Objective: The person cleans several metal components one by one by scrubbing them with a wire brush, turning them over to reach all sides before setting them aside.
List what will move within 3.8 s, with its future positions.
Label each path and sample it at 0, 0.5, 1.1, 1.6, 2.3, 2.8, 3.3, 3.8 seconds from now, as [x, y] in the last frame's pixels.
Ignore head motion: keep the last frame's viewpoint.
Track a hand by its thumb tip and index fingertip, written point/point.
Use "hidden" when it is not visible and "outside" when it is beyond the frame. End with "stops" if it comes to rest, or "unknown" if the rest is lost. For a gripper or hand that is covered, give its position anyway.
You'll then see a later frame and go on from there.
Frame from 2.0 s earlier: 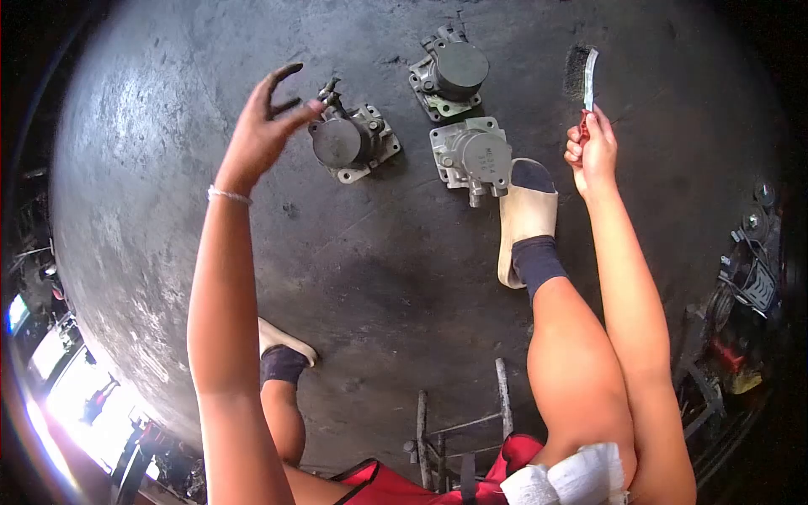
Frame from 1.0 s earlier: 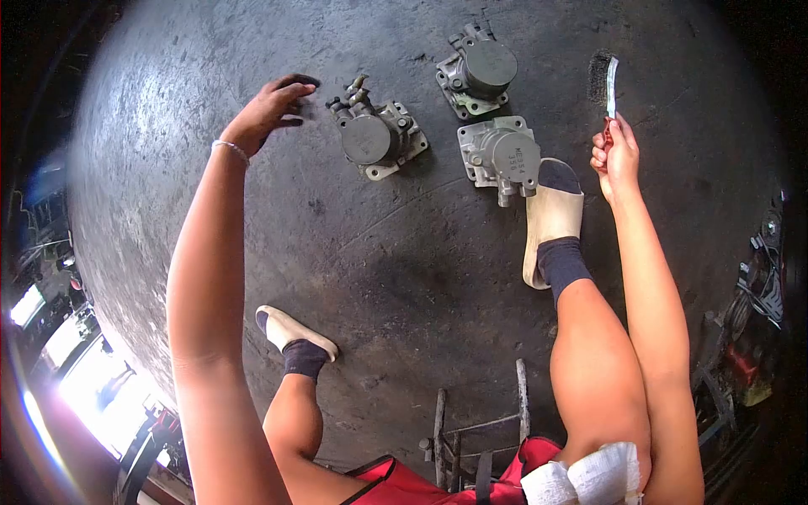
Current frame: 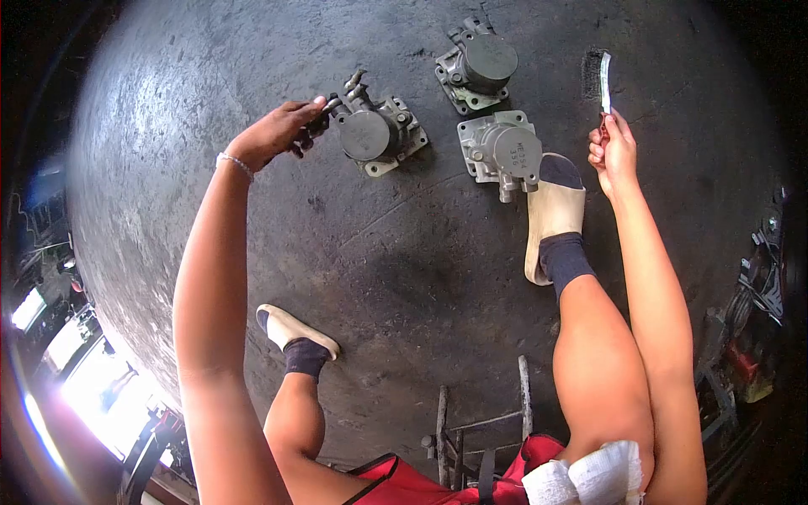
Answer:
dirty metal valve with round cap: [376, 131] [391, 132] [411, 131] [395, 130] [399, 143] [400, 227] [393, 371] [411, 351]
wire brush with red handle: [603, 91] [606, 84] [626, 102] [624, 111] [619, 114] [646, 183] [660, 246] hidden
left hand: [327, 103]/[327, 120] [388, 154]/[370, 94] [397, 147]/[359, 71] [399, 127]/[335, 97] [376, 162]/[327, 97] [363, 266]/[310, 183] [393, 386]/[346, 355] [431, 374]/[390, 340]
right hand: [608, 117]/[600, 108] [607, 116]/[600, 108] [622, 122]/[616, 114] [622, 123]/[615, 116] [616, 124]/[611, 117] [612, 123]/[607, 112] [657, 265]/[659, 251] [711, 460]/[738, 430]

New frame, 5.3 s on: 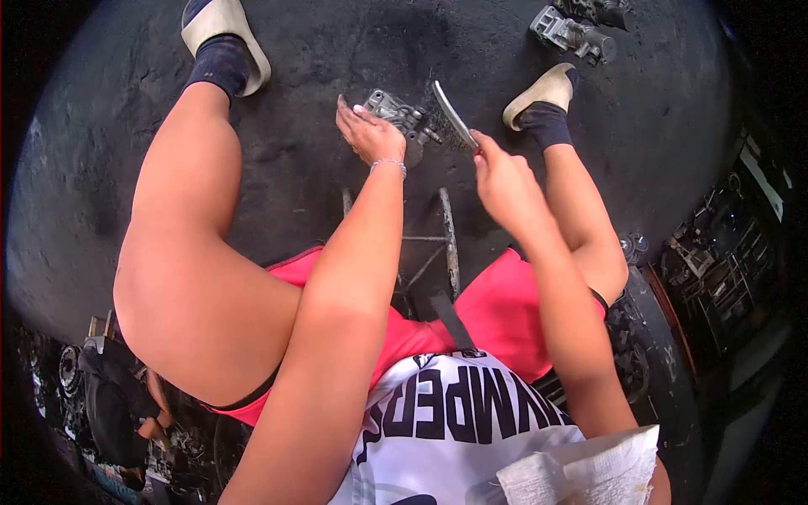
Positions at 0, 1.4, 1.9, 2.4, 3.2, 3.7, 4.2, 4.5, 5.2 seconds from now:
wire brush with red handle: [456, 121] [483, 104] [440, 139] [407, 140] [434, 120] [394, 163] [402, 155] [396, 161] [419, 144]
left hand: [356, 107]/[341, 96] [353, 108]/[340, 103] [353, 133]/[352, 134] [331, 158]/[360, 145] [310, 145]/[348, 123] [340, 150]/[385, 142] [328, 162]/[377, 151] [331, 160]/[381, 149] [325, 164]/[375, 150]
right hand: [481, 150]/[479, 128] [514, 154]/[511, 125] [465, 185]/[470, 173] [429, 188]/[436, 184] [443, 167]/[440, 165] [421, 189]/[426, 196] [427, 177]/[429, 186] stops

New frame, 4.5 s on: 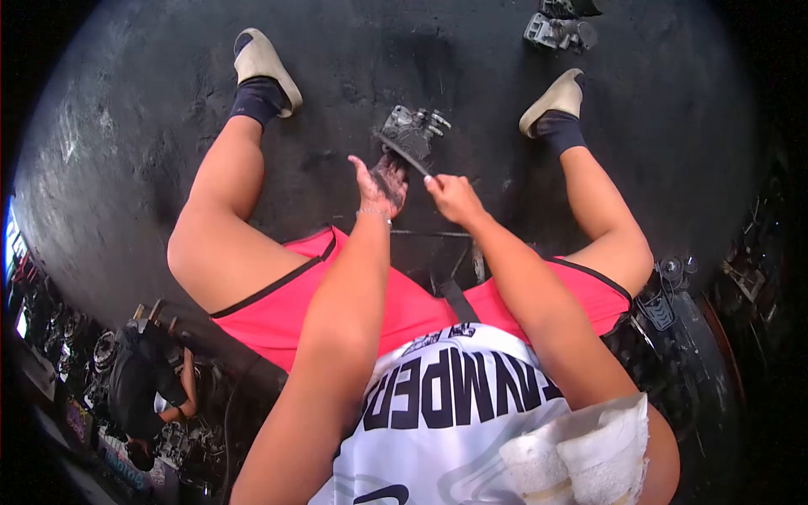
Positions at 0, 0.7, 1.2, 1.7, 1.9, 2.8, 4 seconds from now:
wire brush with red handle: [405, 155] [425, 141] [407, 158] [411, 145] [415, 144] [428, 180] [456, 98]
left hand: [347, 151]/[396, 150] [342, 155]/[391, 151] [339, 160]/[389, 152] [305, 134]/[326, 133] [269, 75]/[286, 71] [388, 93]/[380, 81] [160, 464]/[139, 435]
right hand: [428, 171]/[438, 184] [433, 168]/[443, 183] [429, 170]/[439, 184] [429, 171]/[440, 184] [427, 174]/[442, 183] [440, 192]/[462, 196] [472, 127]/[490, 145]

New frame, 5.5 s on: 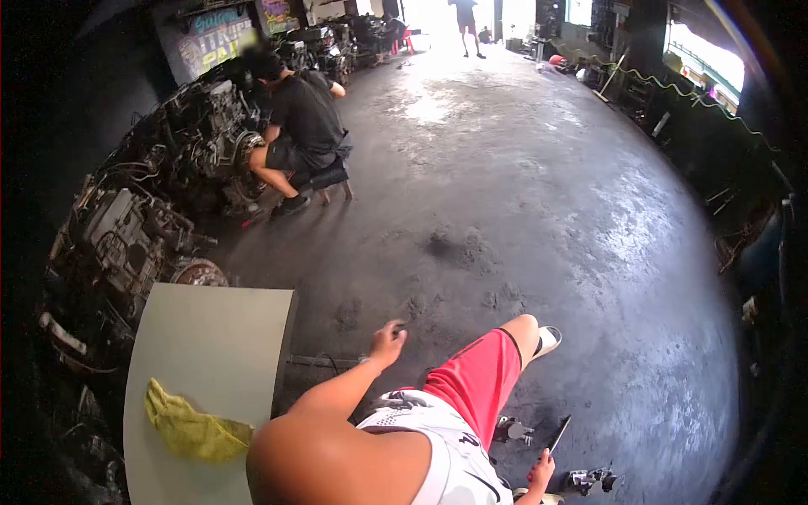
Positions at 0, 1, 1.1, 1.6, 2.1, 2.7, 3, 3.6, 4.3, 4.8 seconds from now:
wire brush with red handle: [558, 437] [532, 434] [523, 429] [507, 438] [519, 436] [517, 435] [506, 428] [514, 431] [505, 440] [517, 435]
left hand: [403, 336]/[402, 328] [568, 343]/[573, 346] [564, 361]/[567, 365] [561, 371]/[559, 375] [560, 373]/[559, 376] [560, 388]/[557, 394] [552, 398]/[548, 400] [521, 411]/[515, 399] [507, 417]/[508, 417] [516, 415]/[516, 414]
right hand: [546, 449]/[538, 460] [522, 449]/[522, 455] [515, 446]/[517, 452] [507, 455]/[503, 463] [513, 449]/[506, 458] [509, 444]/[504, 453] [504, 445]/[501, 454] [512, 447]/[508, 455] stops

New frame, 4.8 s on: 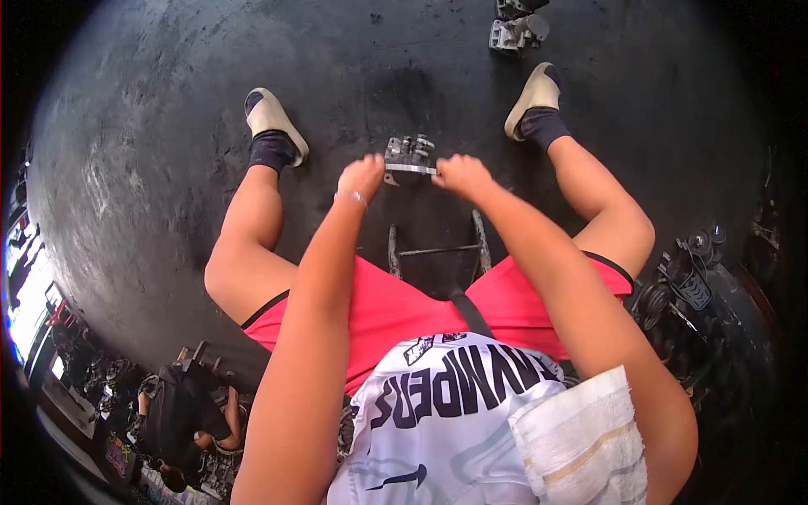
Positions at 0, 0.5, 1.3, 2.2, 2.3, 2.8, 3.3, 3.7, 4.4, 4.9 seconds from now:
wire brush with red handle: [410, 168] [413, 190] [395, 167] [424, 133] [428, 158] [411, 138] [411, 142] [431, 166] [420, 161] [411, 134]
left hand: [375, 174]/[374, 173] [377, 189]/[374, 188] [360, 197]/[388, 182] [403, 170]/[393, 169] stops
right hand: [434, 185]/[445, 178] [435, 194]/[446, 188] [420, 189]/[437, 188] [450, 158]/[451, 149] [451, 186]/[450, 169] [436, 185]/[433, 159] [438, 187]/[437, 164] [447, 199]/[452, 214] [433, 190]/[442, 202] [425, 168]/[432, 187]

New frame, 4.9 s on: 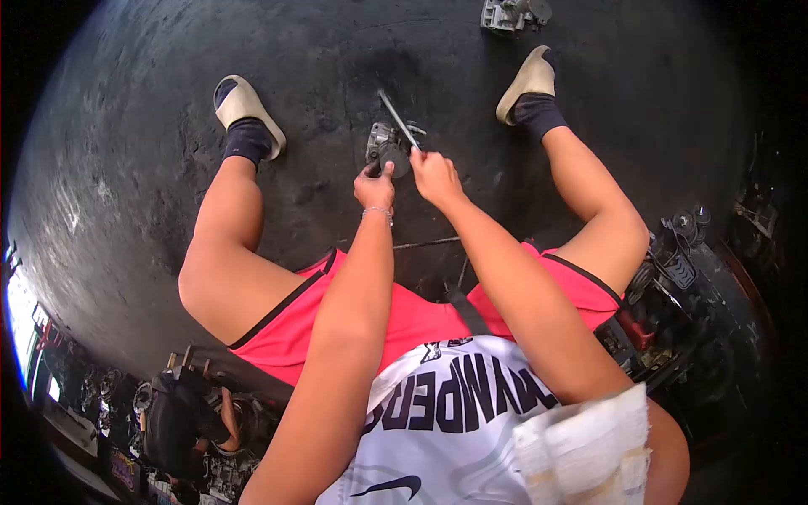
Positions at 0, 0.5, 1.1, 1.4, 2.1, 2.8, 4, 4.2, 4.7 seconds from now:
dirty metal valve with round cap: [389, 148] [393, 147] [391, 149] [391, 148] [392, 147] [386, 142] [339, 102] [329, 93] [335, 92]
wire brush with red handle: [399, 121] [416, 166] [401, 122] [398, 132] [397, 135] [444, 113] [355, 91] [322, 59] [336, 76]
left hand: [391, 161]/[376, 163] [392, 165]/[377, 164] [392, 163]/[378, 166] [392, 163]/[377, 166] [392, 164]/[376, 165] [387, 163]/[359, 143] [333, 100]/[309, 85] stops
right hand: [415, 158]/[422, 177] [426, 184]/[433, 197] [422, 153]/[433, 168] [421, 159]/[435, 173] [419, 160]/[431, 173] [464, 146]/[469, 152] [377, 113]/[390, 123] [338, 83]/[352, 93] [352, 87]/[360, 99]

